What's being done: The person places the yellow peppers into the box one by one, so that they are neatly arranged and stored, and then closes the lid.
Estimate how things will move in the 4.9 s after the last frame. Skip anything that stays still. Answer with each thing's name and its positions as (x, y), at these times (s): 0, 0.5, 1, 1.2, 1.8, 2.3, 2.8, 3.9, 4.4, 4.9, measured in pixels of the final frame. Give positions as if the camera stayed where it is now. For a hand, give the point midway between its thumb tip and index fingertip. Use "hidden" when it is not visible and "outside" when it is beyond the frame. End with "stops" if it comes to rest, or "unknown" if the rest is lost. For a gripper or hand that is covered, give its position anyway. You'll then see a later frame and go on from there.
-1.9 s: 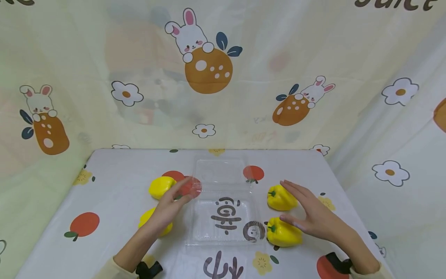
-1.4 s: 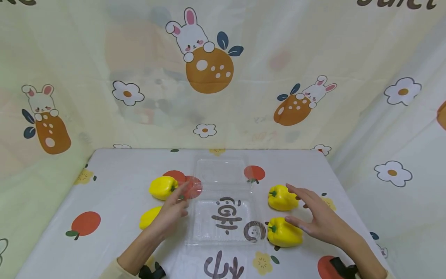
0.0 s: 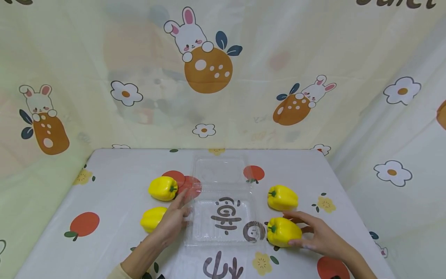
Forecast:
yellow bell pepper: (284, 232) (284, 232) (284, 232) (288, 229) (288, 221) (282, 221) (271, 221) (249, 225) (246, 226) (244, 227)
right hand: (290, 224) (289, 226) (290, 225) (291, 222) (293, 215) (287, 214) (276, 214) (253, 219) (249, 221) (246, 223)

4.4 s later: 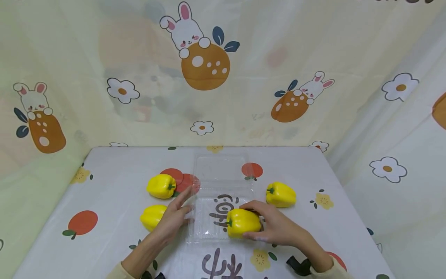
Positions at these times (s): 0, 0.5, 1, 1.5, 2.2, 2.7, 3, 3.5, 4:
right hand: (247, 218) (245, 220) (245, 218) (245, 217) (266, 198) (278, 186) (281, 184) (280, 186) (280, 188)

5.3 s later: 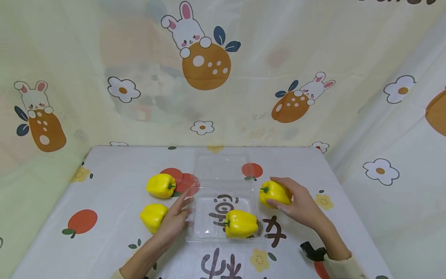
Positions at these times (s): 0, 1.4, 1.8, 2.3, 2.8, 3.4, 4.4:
yellow bell pepper: (275, 195) (254, 195) (248, 196) (243, 196) (241, 198) stops
right hand: (274, 188) (252, 190) (246, 192) (241, 192) (239, 194) stops

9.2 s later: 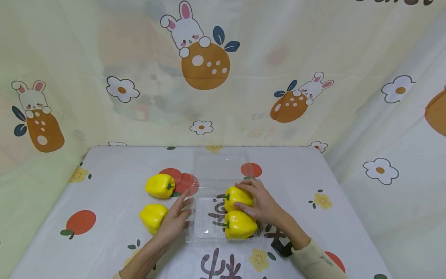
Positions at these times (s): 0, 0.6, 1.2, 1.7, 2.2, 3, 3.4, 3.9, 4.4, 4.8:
left hand: (198, 197) (199, 198) (199, 198) (199, 198) (199, 198) (199, 197) (199, 198) (196, 197) (188, 190) (179, 196)
right hand: (241, 194) (242, 193) (254, 191) (262, 196) (264, 201) (264, 204) stops

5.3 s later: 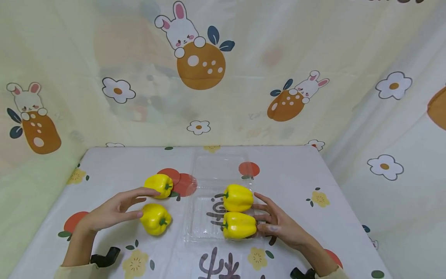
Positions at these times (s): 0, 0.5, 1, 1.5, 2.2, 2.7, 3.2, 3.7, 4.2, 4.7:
yellow bell pepper: (156, 219) (155, 219) (154, 218) (154, 219) (155, 219) (158, 219) (167, 213) (179, 212) (188, 213) (197, 218)
left hand: (160, 201) (163, 209) (163, 210) (163, 212) (164, 211) (168, 209) (178, 205) (189, 204) (198, 205) (207, 208)

